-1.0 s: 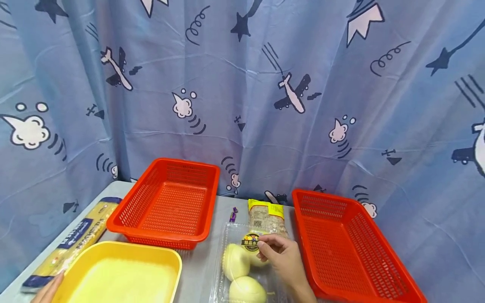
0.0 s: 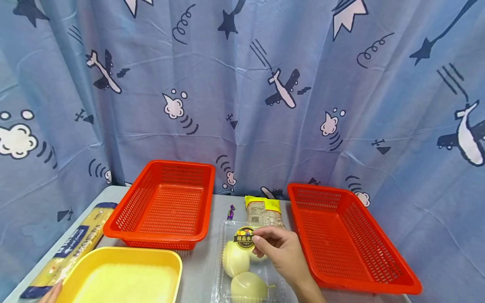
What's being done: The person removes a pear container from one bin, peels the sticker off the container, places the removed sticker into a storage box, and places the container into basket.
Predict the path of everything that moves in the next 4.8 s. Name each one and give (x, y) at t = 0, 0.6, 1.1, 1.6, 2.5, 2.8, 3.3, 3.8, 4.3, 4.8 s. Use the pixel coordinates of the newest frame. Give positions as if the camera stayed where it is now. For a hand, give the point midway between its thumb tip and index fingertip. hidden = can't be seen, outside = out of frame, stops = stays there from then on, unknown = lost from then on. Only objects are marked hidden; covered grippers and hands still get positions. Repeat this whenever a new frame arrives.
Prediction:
round black and yellow sticker: (245, 238) (231, 237) (210, 237) (183, 240) (143, 247) (136, 249) (126, 261) (125, 270) (123, 273) (118, 280)
right hand: (260, 237) (247, 236) (227, 235) (201, 238) (162, 244) (154, 246) (143, 256) (140, 265) (140, 270) (134, 277)

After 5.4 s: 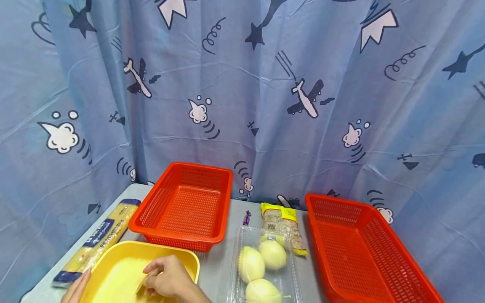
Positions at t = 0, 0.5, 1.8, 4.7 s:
right hand: (153, 279) (156, 282) (151, 274) (275, 234)

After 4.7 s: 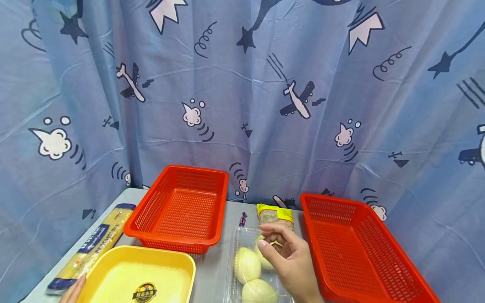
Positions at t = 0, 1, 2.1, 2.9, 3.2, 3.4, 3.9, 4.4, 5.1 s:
right hand: (268, 235) (294, 230) (290, 246) (286, 255) stops

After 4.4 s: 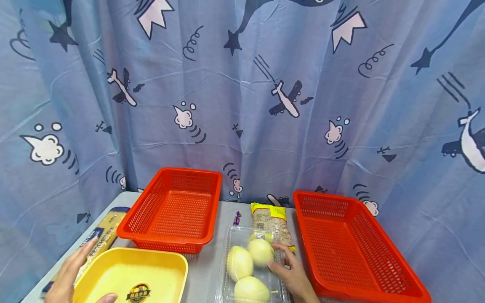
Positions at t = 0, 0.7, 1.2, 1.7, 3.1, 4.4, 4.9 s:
left hand: (120, 263) (140, 251) (169, 248) (195, 252) (240, 255) (247, 259) (247, 258)

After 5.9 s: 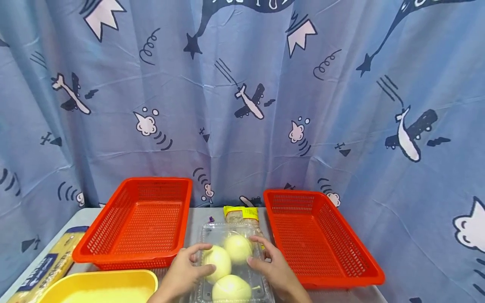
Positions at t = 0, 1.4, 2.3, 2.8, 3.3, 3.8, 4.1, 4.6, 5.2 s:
clear plastic container of pears: (230, 267) (199, 240) (161, 211) (150, 208) (144, 213) (139, 218) (139, 219) (142, 221) (144, 225)
left hand: (222, 256) (191, 223) (154, 197) (144, 197) (137, 203) (134, 210) (134, 210) (136, 215) (138, 222)
right hand: (256, 246) (226, 219) (188, 196) (176, 197) (169, 203) (165, 211) (165, 212) (164, 216) (163, 223)

